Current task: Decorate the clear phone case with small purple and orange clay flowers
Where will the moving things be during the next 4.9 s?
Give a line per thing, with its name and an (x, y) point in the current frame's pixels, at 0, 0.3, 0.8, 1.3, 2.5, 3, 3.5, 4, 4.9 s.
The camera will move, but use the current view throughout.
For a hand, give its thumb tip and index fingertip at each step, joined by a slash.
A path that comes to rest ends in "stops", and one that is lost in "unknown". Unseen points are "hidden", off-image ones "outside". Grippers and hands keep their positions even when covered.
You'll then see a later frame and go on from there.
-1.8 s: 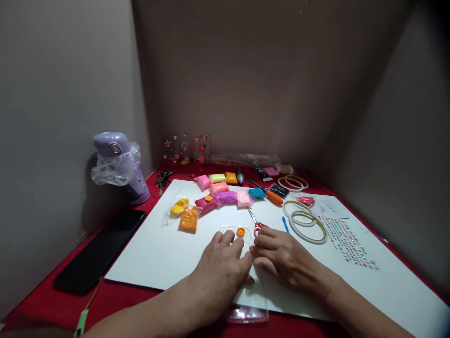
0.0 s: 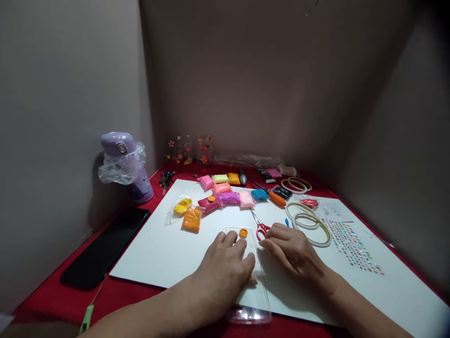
clear phone case with clay flowers: (247, 269) (246, 269) (245, 269) (246, 270) (245, 270) (245, 270) (245, 273) (238, 275) (238, 277)
left hand: (257, 281)/(248, 263) (256, 279)/(249, 262) (255, 279)/(249, 262) (255, 278)/(248, 262) (255, 279)/(248, 263) (256, 280)/(247, 266) (244, 249)/(248, 252) (245, 250)/(252, 254) (248, 253)/(249, 253)
right hand: (267, 243)/(267, 256) (261, 248)/(263, 260) (258, 250)/(261, 263) (260, 248)/(265, 263) (256, 250)/(259, 263) (265, 248)/(277, 267) (263, 259)/(291, 278) (262, 275)/(279, 288) (262, 280)/(277, 289)

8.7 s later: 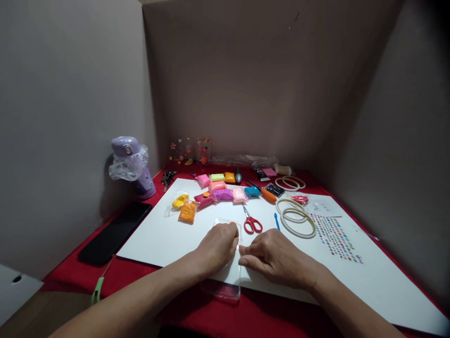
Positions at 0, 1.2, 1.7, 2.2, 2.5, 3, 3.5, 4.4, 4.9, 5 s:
left hand: (233, 238)/(235, 242) (231, 238)/(233, 241) (235, 240)/(234, 242) (234, 240)/(234, 241) (231, 238)/(233, 241) (237, 241)/(235, 240) (232, 239)/(234, 241) (250, 279)/(236, 264) (247, 285)/(238, 266) (247, 285)/(238, 268)
right hand: (241, 257)/(260, 268) (240, 258)/(260, 267) (240, 258)/(259, 267) (240, 258)/(259, 267) (241, 258)/(260, 267) (240, 257)/(256, 268) (241, 258)/(258, 268) (249, 236)/(259, 250) (245, 238)/(245, 245) (245, 238)/(247, 246)

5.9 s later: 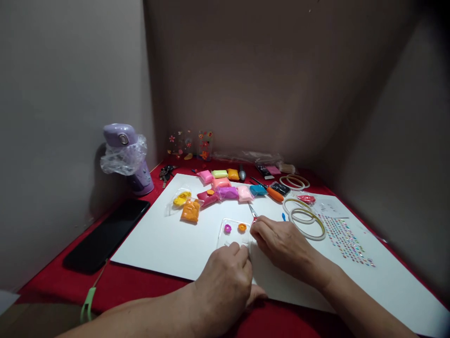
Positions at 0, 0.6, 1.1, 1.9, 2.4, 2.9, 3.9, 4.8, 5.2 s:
left hand: (262, 296)/(247, 275) (262, 293)/(246, 277) (264, 297)/(245, 278) (266, 297)/(246, 276) (269, 299)/(245, 277) (267, 297)/(246, 277) (253, 267)/(243, 277) (240, 244)/(245, 245) (246, 241)/(247, 243)
right hand: (257, 232)/(256, 238) (253, 245)/(256, 253) (251, 241)/(252, 250) (255, 241)/(258, 249) (252, 238)/(253, 248) (257, 235)/(257, 243) (263, 252)/(260, 258) (267, 252)/(259, 257) (267, 248)/(261, 254)

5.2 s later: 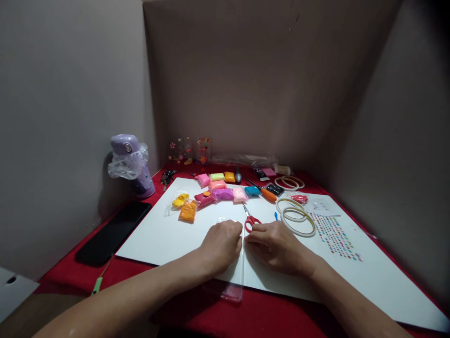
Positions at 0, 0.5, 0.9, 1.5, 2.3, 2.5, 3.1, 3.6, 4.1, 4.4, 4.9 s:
clear phone case with clay flowers: (226, 257) (226, 256) (226, 256) (224, 256) (226, 248) (231, 241) (237, 242) (237, 247) (237, 252) stops
left hand: (237, 237)/(238, 240) (233, 237)/(237, 241) (230, 225)/(233, 229) (212, 234)/(215, 224) (231, 238)/(235, 224) (230, 231)/(232, 215) (238, 236)/(242, 210) (237, 238)/(242, 213) (237, 241)/(243, 218) stops
right hand: (256, 243)/(251, 249) (256, 242)/(249, 247) (255, 243)/(249, 247) (246, 250)/(250, 257) (248, 235)/(254, 245) (251, 231)/(254, 237) (248, 225)/(253, 235) (250, 225)/(251, 236) (249, 227)/(253, 237) (250, 228)/(253, 235) (253, 230)/(254, 235)

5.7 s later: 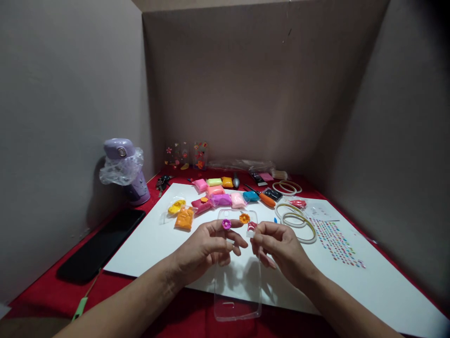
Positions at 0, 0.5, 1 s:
clear phone case with clay flowers: (238, 262) (233, 253) (226, 239)
left hand: (239, 248)/(244, 224) (232, 241)/(236, 218) (223, 227)/(227, 209)
right hand: (252, 234)/(256, 245) (262, 219)/(257, 230) (258, 227)/(260, 232)

